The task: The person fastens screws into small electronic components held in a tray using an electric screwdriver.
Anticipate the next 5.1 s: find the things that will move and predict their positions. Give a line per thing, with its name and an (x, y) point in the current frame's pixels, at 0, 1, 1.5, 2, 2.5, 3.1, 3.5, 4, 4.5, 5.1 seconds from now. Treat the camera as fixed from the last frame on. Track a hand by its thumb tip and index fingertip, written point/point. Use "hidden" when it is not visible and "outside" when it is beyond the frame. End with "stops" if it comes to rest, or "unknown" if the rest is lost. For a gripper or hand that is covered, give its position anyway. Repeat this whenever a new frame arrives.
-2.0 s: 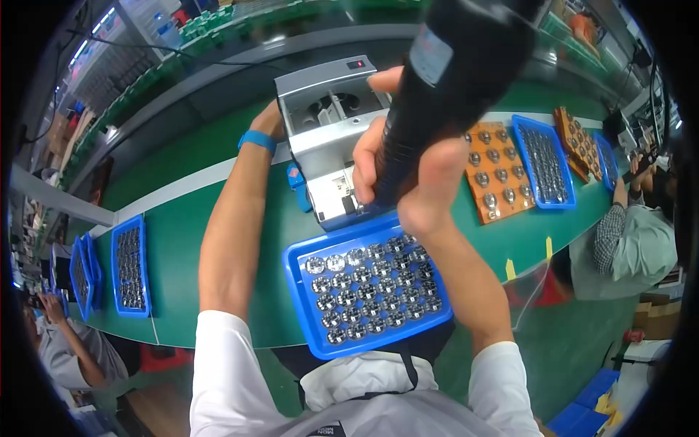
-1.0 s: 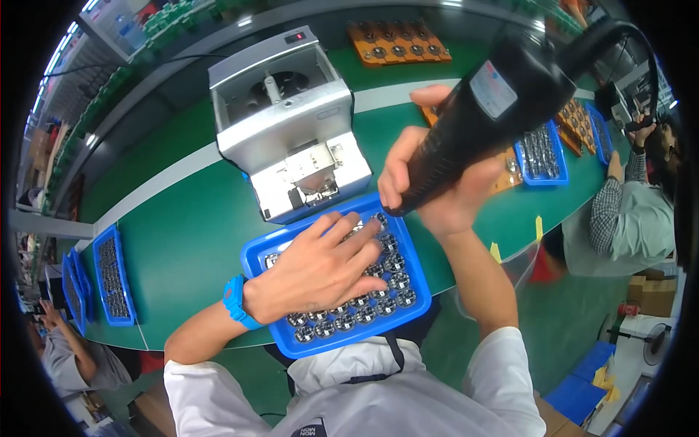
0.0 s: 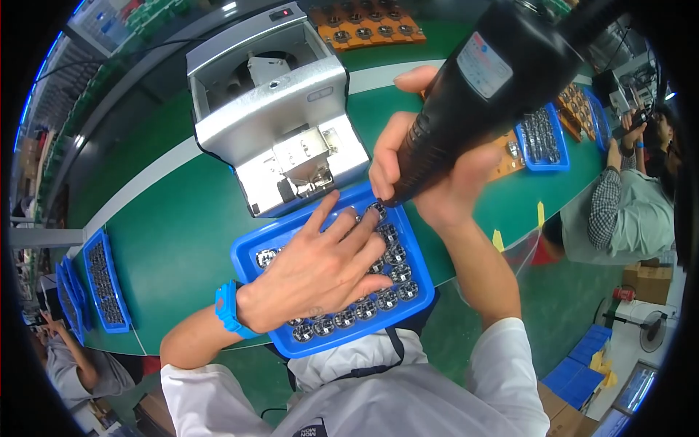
black electric screwdriver: (475, 98) (478, 101) (463, 97) (462, 108) (481, 39) (377, 37) (511, 126) (492, 130) (480, 144) (551, 116)
left hand: (385, 285)/(366, 246) (381, 278)/(366, 245) (380, 276)/(367, 244) (379, 273)/(366, 243) (376, 268)/(368, 241) (372, 265)/(367, 241) (356, 249)/(361, 221) (349, 243)/(355, 221) (347, 244)/(349, 224) (348, 246)/(362, 219)
right hand: (501, 165)/(391, 80) (507, 167)/(393, 76) (490, 164)/(383, 82) (493, 160)/(372, 93) (400, 118)/(336, 34) (497, 109)/(277, 43) (556, 185)/(432, 85) (517, 196)/(392, 109) (501, 197)/(383, 130) (612, 183)/(455, 20)

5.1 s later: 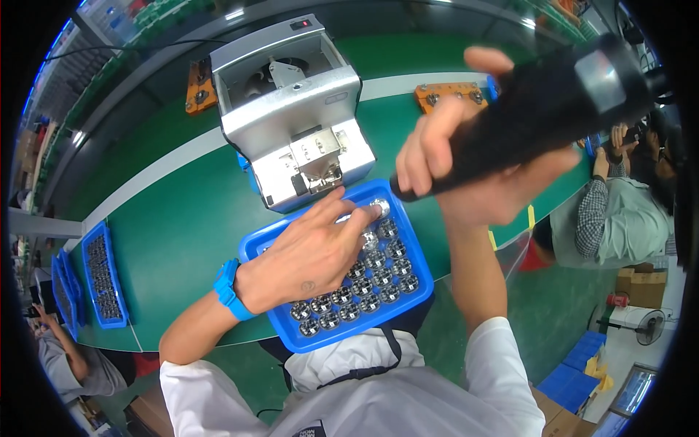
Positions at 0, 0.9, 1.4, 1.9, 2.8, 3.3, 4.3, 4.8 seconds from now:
black electric screwdriver: (530, 118) (459, 65) (448, 86) (438, 120) (457, 76) (367, 64) (433, 153) (470, 140)
left hand: (351, 242)/(365, 216) (335, 255)/(342, 233) (337, 265)/(339, 249) (357, 274)/(347, 247) (354, 268)/(350, 244) (350, 264)/(349, 244) (337, 255)/(341, 237) (338, 256)/(343, 235)
right hand: (585, 169)/(453, 42) (495, 162)/(323, 39) (480, 159)/(328, 83) (461, 174)/(359, 118) (471, 150)/(334, 37) (430, 129)/(303, 35) (446, 199)/(355, 144) (507, 191)/(360, 94)

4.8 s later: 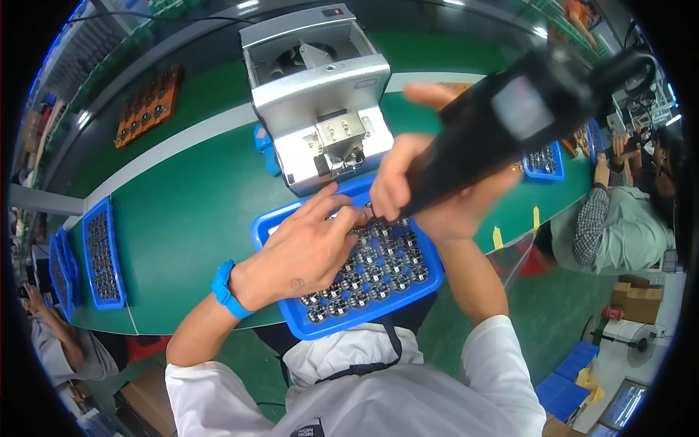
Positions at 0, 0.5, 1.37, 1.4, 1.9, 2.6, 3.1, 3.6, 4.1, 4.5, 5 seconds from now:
black electric screwdriver: (500, 129) (503, 60) (492, 54) (489, 56) (502, 53) (467, 118) (439, 119) (458, 121) (448, 127) (431, 114) (490, 49)
left hand: (352, 242)/(360, 221) (332, 245)/(345, 227) (347, 259)/(342, 226) (348, 259)/(342, 226) (344, 249)/(340, 222) (337, 242)/(338, 221) (334, 243)/(343, 223) (333, 242)/(341, 223) stops
right hand: (534, 176)/(394, 80) (561, 147)/(360, 8) (498, 148)/(353, 33) (494, 146)/(351, 36) (525, 131)/(363, 33) (495, 173)/(363, 81) (457, 179)/(355, 107) (476, 176)/(365, 90) (456, 173)/(355, 116) (462, 163)/(358, 84) (519, 139)/(379, 26)

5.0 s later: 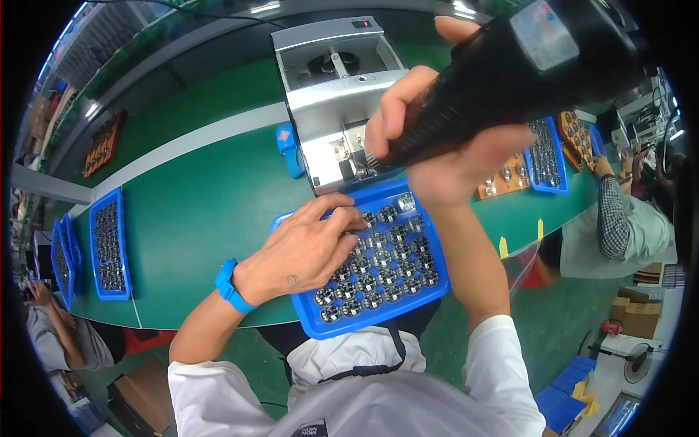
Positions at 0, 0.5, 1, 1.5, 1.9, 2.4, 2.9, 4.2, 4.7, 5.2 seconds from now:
black electric screwdriver: (513, 76) (502, 140) (471, 150) (467, 211) (521, 133) (523, 93) (473, 115) (437, 152) (508, 90) (500, 79)
left hand: (351, 239)/(356, 223) (346, 235)/(355, 223) (340, 237)/(350, 222) (339, 240)/(349, 222) (341, 237)/(355, 222) (340, 238)/(355, 225) (335, 245)/(342, 233) (336, 240)/(341, 230) (332, 237)/(340, 228) (330, 235)/(335, 226)
right hand: (535, 156)/(414, 44) (525, 170)/(401, 87) (485, 183)/(377, 123) (403, 251)/(369, 197) (569, 189)/(434, 57) (560, 169)/(418, 25) (514, 172)/(377, 84) (437, 170)/(354, 161) (571, 155)/(435, 26) (537, 157)/(406, 32)

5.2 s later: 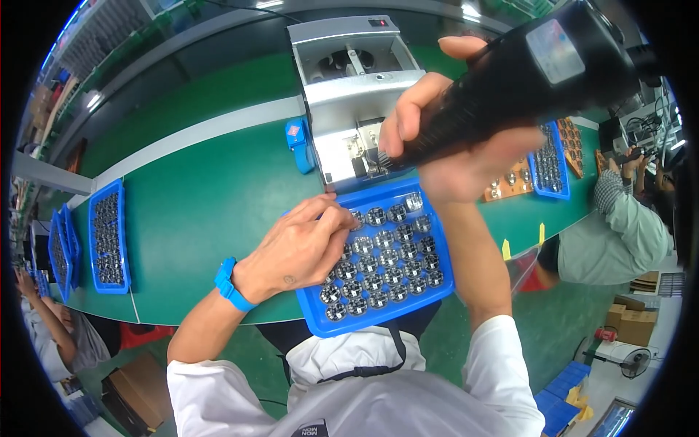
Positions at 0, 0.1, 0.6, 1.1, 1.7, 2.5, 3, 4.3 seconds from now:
black electric screwdriver: (519, 85) (514, 85) (528, 92) (479, 138) (450, 142) (484, 139) (544, 101) (512, 85)
left hand: (337, 232)/(343, 223) (337, 232)/(343, 223) (337, 233)/(345, 224) (339, 231)/(344, 218) (336, 233)/(341, 219) (339, 232)/(342, 219) (323, 245)/(325, 234) (325, 253)/(325, 233)
right hand: (553, 161)/(427, 33) (549, 155)/(419, 35) (564, 160)/(428, 35) (513, 167)/(366, 115) (466, 175)/(349, 142) (524, 174)/(384, 83) (593, 161)/(474, 15) (526, 169)/(424, 40)

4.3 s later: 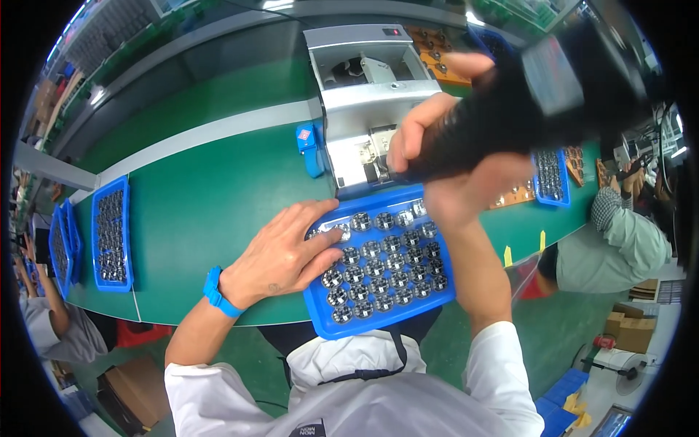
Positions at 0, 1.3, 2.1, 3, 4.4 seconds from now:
black electric screwdriver: (524, 101) (457, 137) (542, 127) (434, 145) (424, 221)
right hand: (537, 180)/(440, 52) (486, 187)/(371, 87) (559, 191)/(459, 48) (450, 206)/(335, 137) (351, 254)/(327, 185)

